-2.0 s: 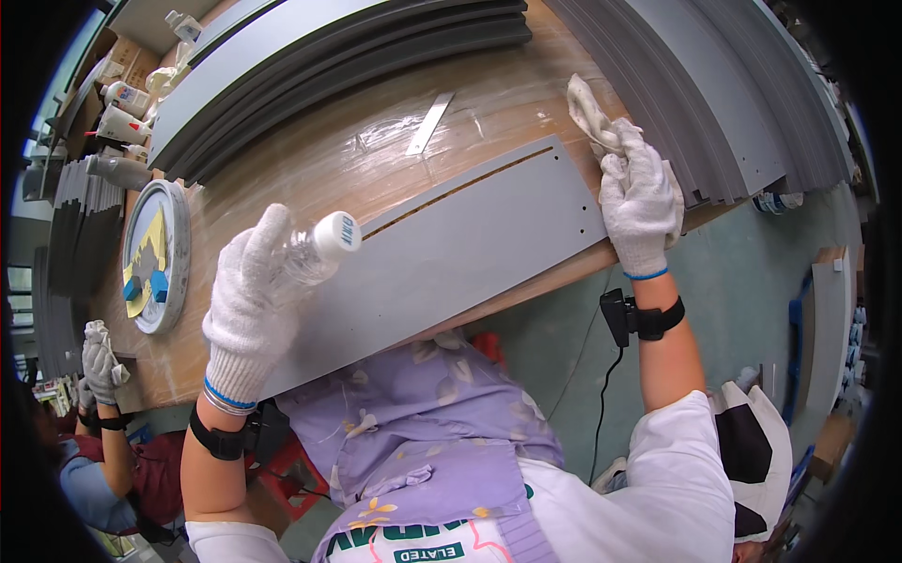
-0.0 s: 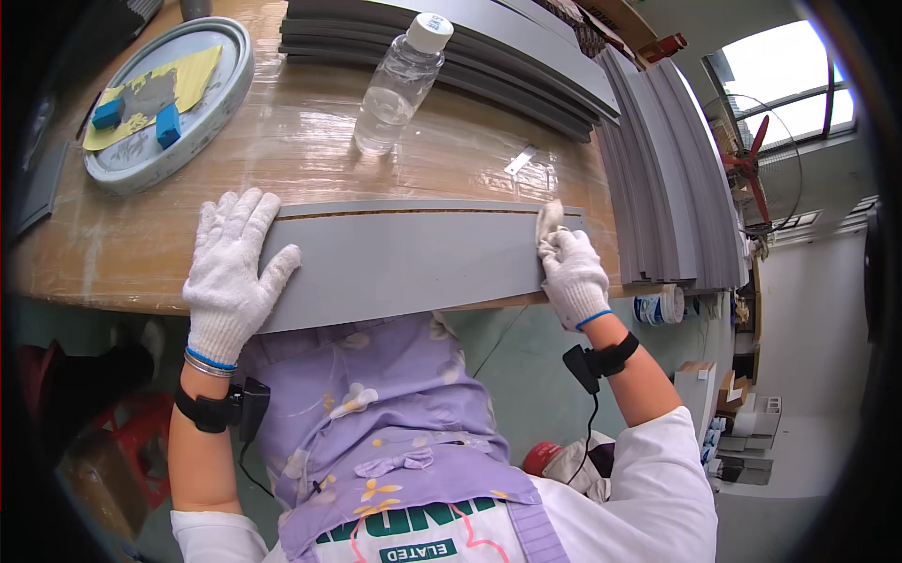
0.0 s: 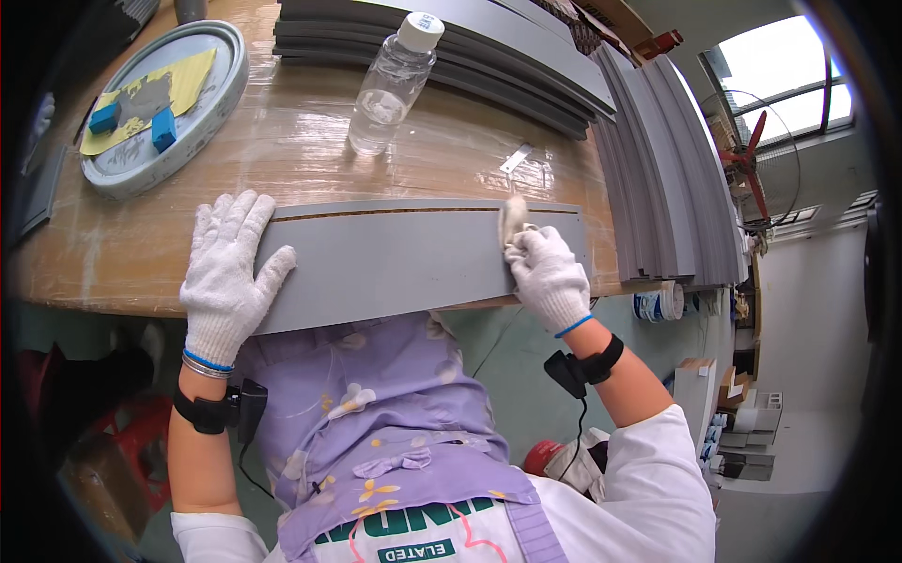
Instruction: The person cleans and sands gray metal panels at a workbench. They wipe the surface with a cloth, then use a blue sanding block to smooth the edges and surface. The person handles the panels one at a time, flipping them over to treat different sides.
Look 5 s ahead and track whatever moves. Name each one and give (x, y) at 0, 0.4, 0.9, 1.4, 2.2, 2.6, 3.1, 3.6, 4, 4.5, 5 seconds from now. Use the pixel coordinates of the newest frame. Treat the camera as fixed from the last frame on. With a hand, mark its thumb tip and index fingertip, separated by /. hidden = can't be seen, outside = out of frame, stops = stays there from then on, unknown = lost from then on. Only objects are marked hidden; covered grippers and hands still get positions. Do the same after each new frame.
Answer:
off-white cloth: (514, 229) (597, 223) (575, 250) (588, 253) (585, 257) (565, 249) (530, 236) (360, 293) (320, 259) (402, 348) (435, 166)
long gray grooved panel: (402, 260) (402, 260) (402, 260) (402, 260) (402, 260) (402, 260) (402, 260) (402, 260) (419, 235) (402, 241) (371, 260)
left hand: (285, 252)/(264, 197) (282, 255)/(261, 200) (272, 257)/(255, 202) (274, 270)/(256, 206) (273, 264)/(255, 204) (280, 261)/(259, 201) (280, 254)/(261, 203) (165, 303)/(151, 270) (180, 340)/(225, 316) (195, 334)/(225, 321) (198, 320)/(207, 318)
right hand: (513, 255)/(520, 248) (577, 228)/(582, 229) (573, 213)/(577, 217) (581, 221)/(578, 217) (580, 222)/(581, 228) (577, 214)/(581, 219) (528, 213)/(538, 205) (318, 294)/(316, 276) (288, 239)/(290, 211) (395, 329)/(385, 319) (523, 138)/(526, 137)

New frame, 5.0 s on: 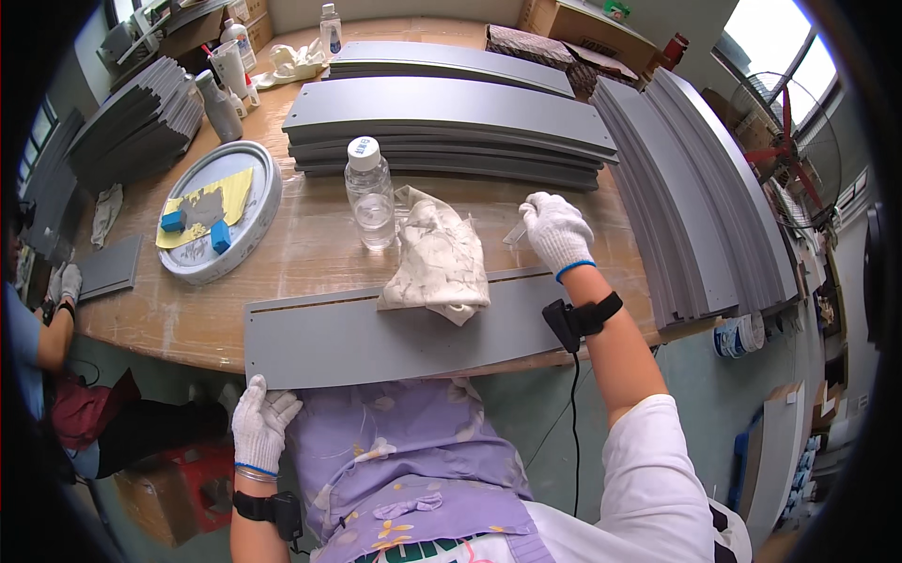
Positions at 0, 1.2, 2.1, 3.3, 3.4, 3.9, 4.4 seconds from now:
long gray grooved panel: (409, 335) (438, 328) (465, 322) (464, 320) (463, 321) (466, 320) (454, 326)
thin metal blade: (516, 232) (580, 218) (585, 267) (586, 268) (584, 273) (590, 271) (568, 223)
left hand: (255, 377)/(263, 377) (294, 401)/(257, 372) (454, 389)/(479, 340) (456, 388)/(478, 341) (453, 391)/(476, 340) (458, 387)/(481, 338) (466, 378)/(487, 339)
right hand: (523, 207)/(530, 204) (582, 220)/(574, 221) (593, 271)/(588, 262) (594, 273)/(589, 262) (593, 275)/(588, 265) (597, 260)/(592, 269) (576, 226)/(571, 231)

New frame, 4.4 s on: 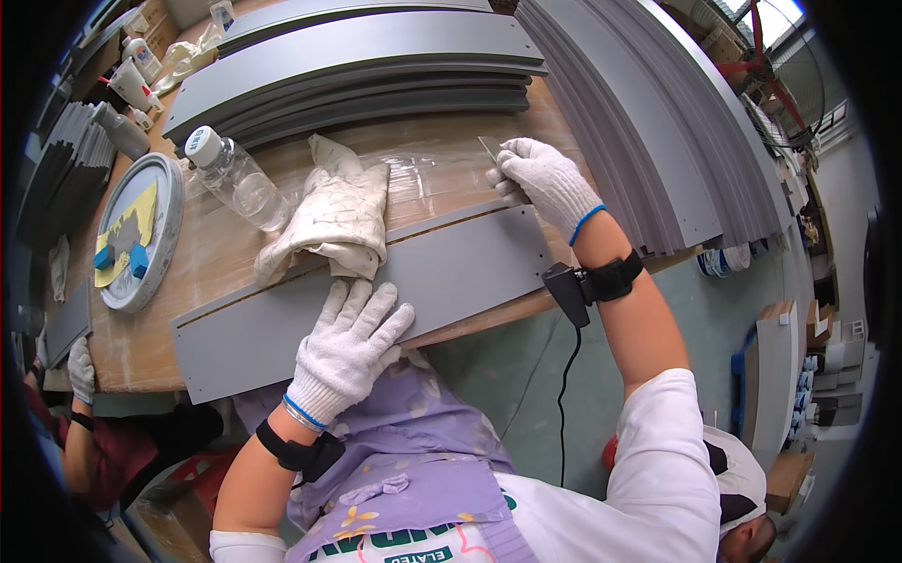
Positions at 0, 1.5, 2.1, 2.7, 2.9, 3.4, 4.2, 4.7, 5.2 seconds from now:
off-white cloth: (335, 214) (357, 260) (562, 161) (577, 233) stops
long gray grooved panel: (376, 296) (360, 297) (364, 274) (348, 301) (349, 316) (335, 318) (295, 340) (306, 347) (305, 362)
thin metal blade: (492, 153) (439, 149) stops
blue sanding block: (138, 260) (138, 260) (138, 260) (138, 260) (138, 260) (138, 260) (158, 320) (177, 383) (192, 418)
left hand: (393, 355)/(404, 310) (222, 354)/(196, 322) (186, 378)/(179, 367) (165, 388)/(169, 389) (182, 405)/(183, 393) (221, 389)/(223, 368) (250, 393)/(278, 375) (255, 391)/(282, 375) (249, 395)/(271, 375)
right hand: (500, 155)/(497, 162) (373, 292)/(377, 239) (573, 177)/(589, 141) (554, 243)/(558, 228) (568, 269)/(569, 249) (323, 368)/(312, 339) (169, 329)/(157, 304) (192, 379)/(166, 367) (210, 412)/(183, 407)

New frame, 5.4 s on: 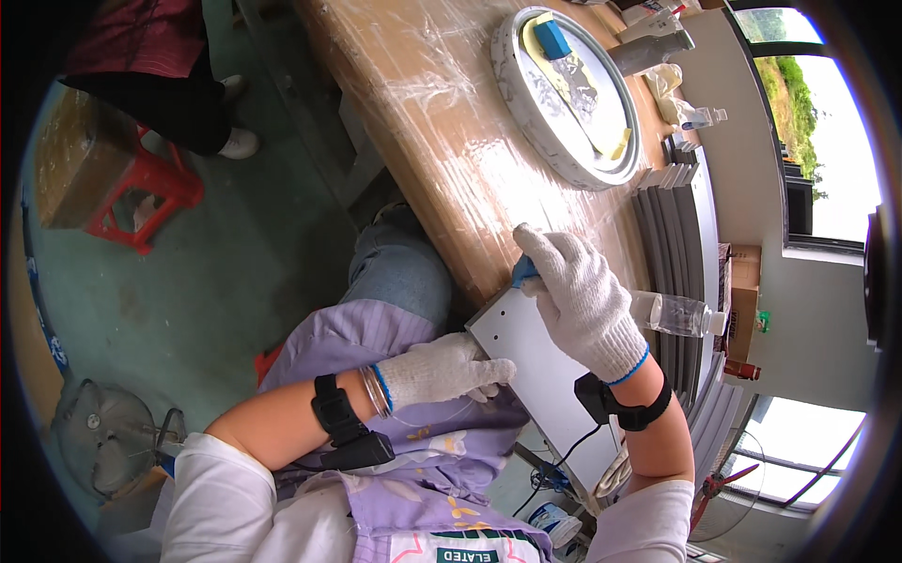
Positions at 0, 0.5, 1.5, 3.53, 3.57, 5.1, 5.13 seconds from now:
long gray grooved panel: (567, 394) (559, 383) (559, 377) (546, 367) (544, 366) (545, 377) (544, 378)
blue sanding block: (524, 270) (549, 247) (555, 243) (586, 280) (589, 276) (570, 272) (575, 283)
left hand: (510, 370)/(508, 366) (515, 366)/(506, 366) (510, 371)/(503, 371) (498, 361)/(504, 347) (499, 364)/(506, 350) (484, 364)/(498, 356) (483, 364)/(497, 356)
right hand: (533, 296)/(517, 241) (562, 266)/(547, 214) (573, 247)/(566, 204) (588, 294)/(599, 254) (586, 291)/(598, 251) (568, 278)/(580, 250) (574, 291)/(586, 265)

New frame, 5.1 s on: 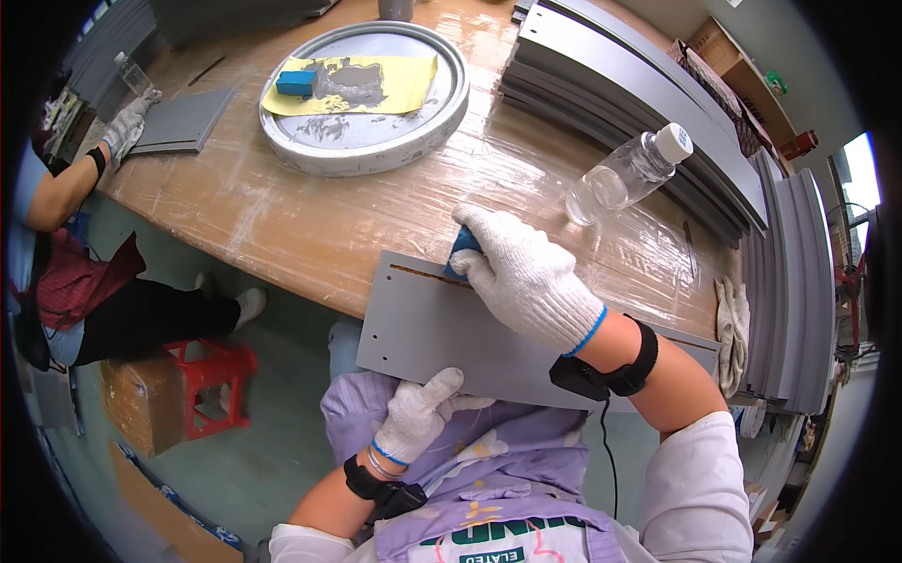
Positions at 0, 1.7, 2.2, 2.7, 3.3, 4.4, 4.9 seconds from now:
long gray grooved panel: (536, 345) (547, 356) (531, 328) (548, 331) (545, 324) (551, 326) (540, 351)
blue sanding block: (464, 252) (661, 319) (556, 218) (397, 69) (386, 72) (522, 151) (620, 299)
left hand: (455, 372)/(473, 355) (432, 370)/(452, 356) (467, 364)/(476, 367) (465, 358)/(490, 370) (470, 358)/(494, 374) (464, 351)/(486, 361) (463, 379)/(483, 379)
right hand: (470, 259)/(471, 221) (679, 312)/(666, 286) (591, 195)/(553, 184) (389, 70)/(401, 45) (377, 73)/(389, 53) (553, 134)/(524, 138) (632, 295)/(625, 265)

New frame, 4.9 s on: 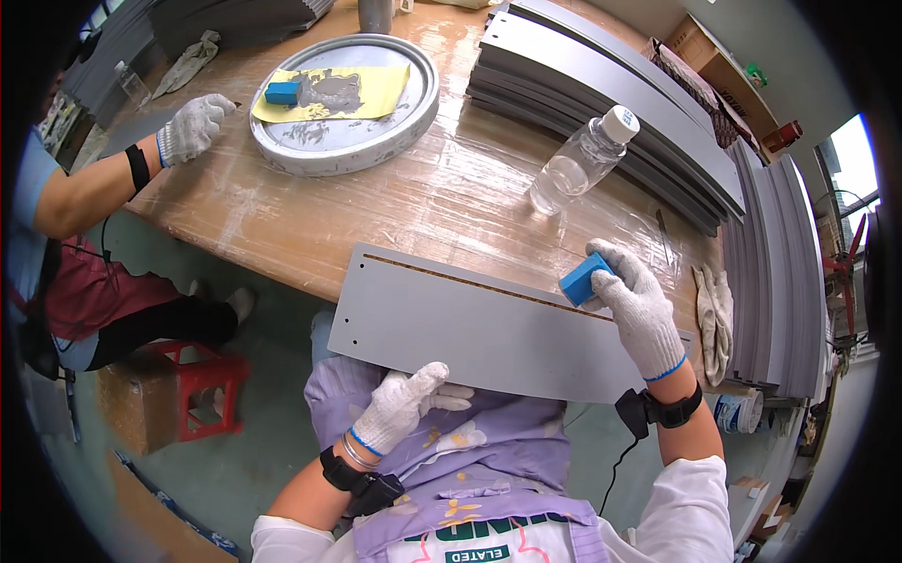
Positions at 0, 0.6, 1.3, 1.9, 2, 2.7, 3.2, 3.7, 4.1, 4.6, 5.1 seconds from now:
long gray grooved panel: (510, 335) (501, 334) (500, 332) (524, 347) (526, 349) (528, 351) (521, 352) (515, 346) (515, 342) (551, 332) (553, 334)
blue sanding block: (585, 279) (423, 229) (526, 266) (594, 286) (626, 300) (686, 326) (700, 334) (691, 341) (674, 408) (677, 412) (685, 410)
left hand: (435, 363)/(457, 365) (464, 363)/(482, 356) (455, 368)/(473, 360) (428, 360)/(455, 357) (418, 359)/(444, 357) (383, 351)/(407, 347) (376, 342)/(393, 333) (368, 338)/(383, 328) (371, 336)/(388, 328) (421, 336)/(437, 328) (431, 337)/(445, 328)
right hand: (595, 272)/(590, 247) (421, 238)/(423, 196) (528, 273)/(525, 235) (598, 301)/(600, 266) (626, 307)/(629, 276) (689, 325)/(690, 305) (704, 335)/(711, 314) (694, 346)/(703, 327) (675, 414)/(686, 392) (664, 418)/(692, 408) (673, 413)/(700, 407)

